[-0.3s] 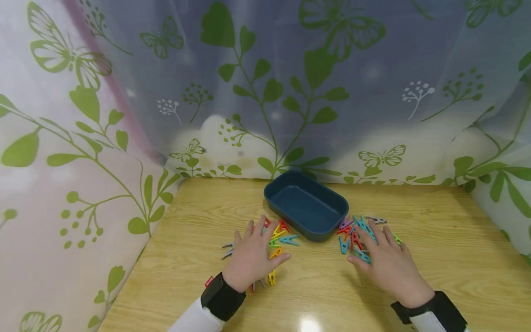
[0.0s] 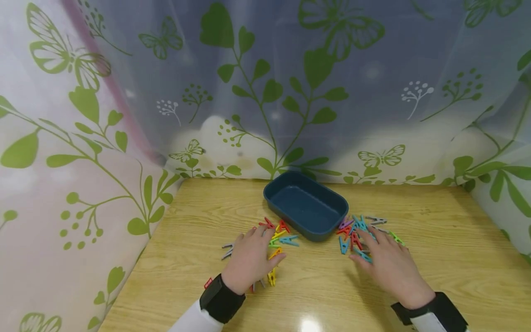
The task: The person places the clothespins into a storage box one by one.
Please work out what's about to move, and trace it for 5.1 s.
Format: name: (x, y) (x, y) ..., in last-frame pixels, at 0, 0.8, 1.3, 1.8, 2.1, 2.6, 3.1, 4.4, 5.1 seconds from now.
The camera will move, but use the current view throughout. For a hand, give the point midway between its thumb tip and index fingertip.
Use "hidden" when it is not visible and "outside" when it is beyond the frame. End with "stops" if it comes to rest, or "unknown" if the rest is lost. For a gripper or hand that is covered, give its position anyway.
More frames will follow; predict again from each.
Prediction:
dark blue storage box: (305, 205) (305, 205) (305, 205) (305, 205) (306, 206) (306, 206) (306, 206) (307, 212) (310, 215)
left hand: (279, 239) (280, 238) (290, 235) (308, 231) (311, 231) (312, 233) (313, 237) (307, 244) (303, 246)
right hand: (348, 239) (349, 239) (349, 234) (342, 215) (340, 205) (339, 201) (341, 202) (342, 215) (344, 226)

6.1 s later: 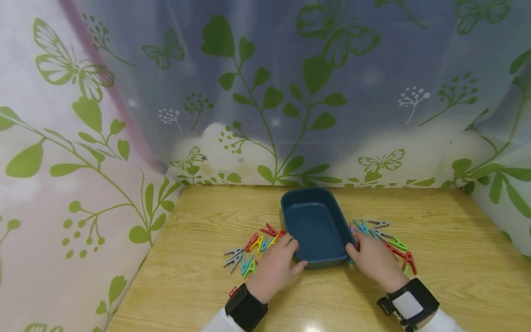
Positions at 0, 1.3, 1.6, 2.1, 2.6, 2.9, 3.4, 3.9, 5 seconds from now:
dark blue storage box: (316, 227) (318, 230) (319, 229) (319, 230) (320, 233) (320, 236) (321, 242) (321, 249) (322, 261)
left hand: (301, 254) (290, 237) (289, 235) (289, 236) (288, 238) (289, 240) (289, 247) (289, 254) (289, 270)
right hand: (346, 244) (346, 238) (343, 230) (341, 226) (342, 230) (342, 232) (345, 240) (346, 247) (347, 260)

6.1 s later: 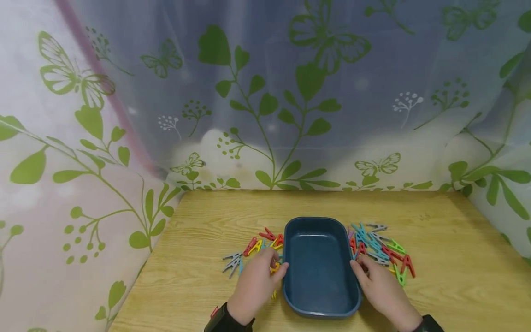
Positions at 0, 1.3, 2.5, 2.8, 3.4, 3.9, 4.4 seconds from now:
light blue clothespin: (365, 267) (365, 267) (365, 267) (365, 267) (361, 266) (363, 261) (331, 273)
left hand: (284, 259) (286, 247) stops
right hand: (347, 260) (347, 259) (362, 241) (360, 237) (357, 255) (360, 251) (328, 265)

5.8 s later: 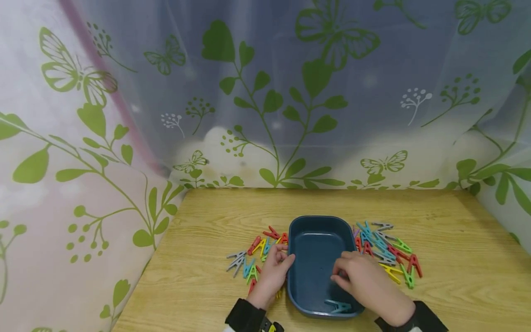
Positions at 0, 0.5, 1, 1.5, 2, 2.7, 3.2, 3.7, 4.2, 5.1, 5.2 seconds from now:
gray clothespin: (385, 258) (381, 258) (377, 259) (374, 251) (327, 272) (323, 298) (325, 301) (329, 299) stops
red clothespin: (368, 248) (368, 248) (368, 248) (368, 248) (368, 248) (368, 248) (368, 248) (368, 248) (367, 250) (355, 239) (345, 245)
right hand: (330, 274) (366, 253) (369, 258) (369, 249) (326, 275) (322, 296) (322, 290) (363, 247) (370, 256) (362, 246) (352, 251)

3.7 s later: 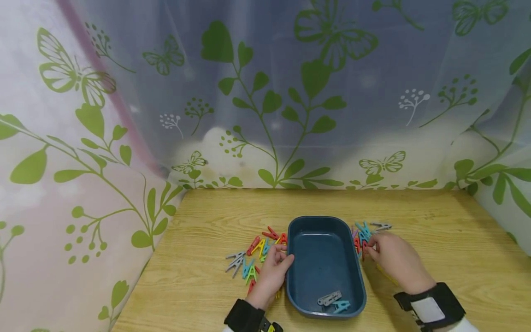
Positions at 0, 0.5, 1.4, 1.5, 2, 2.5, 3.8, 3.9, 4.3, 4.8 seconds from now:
red clothespin: (365, 249) (366, 250) (354, 239) (344, 245) (318, 292) (318, 296) (312, 296) stops
light blue clothespin: (383, 252) (383, 252) (383, 252) (383, 252) (383, 252) (383, 252) (378, 251) (378, 251) (377, 252) (358, 248)
right hand: (362, 247) (369, 256) (361, 246) (351, 252) (327, 289) (326, 292) (372, 249) (372, 249) (373, 249) (354, 247)

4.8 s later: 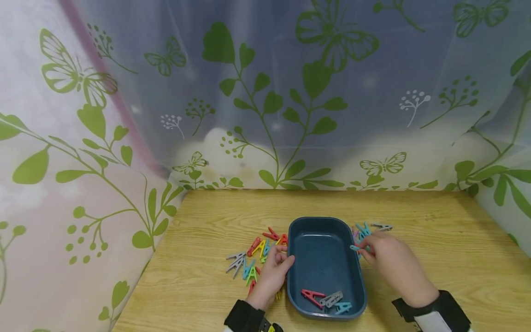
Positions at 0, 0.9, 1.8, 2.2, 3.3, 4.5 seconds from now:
light blue clothespin: (359, 249) (325, 291) (324, 285) stops
light blue clothespin: hidden hidden hidden hidden (362, 260) (340, 263)
right hand: (355, 248) (325, 293) (326, 286) (348, 246) (358, 256) (342, 263)

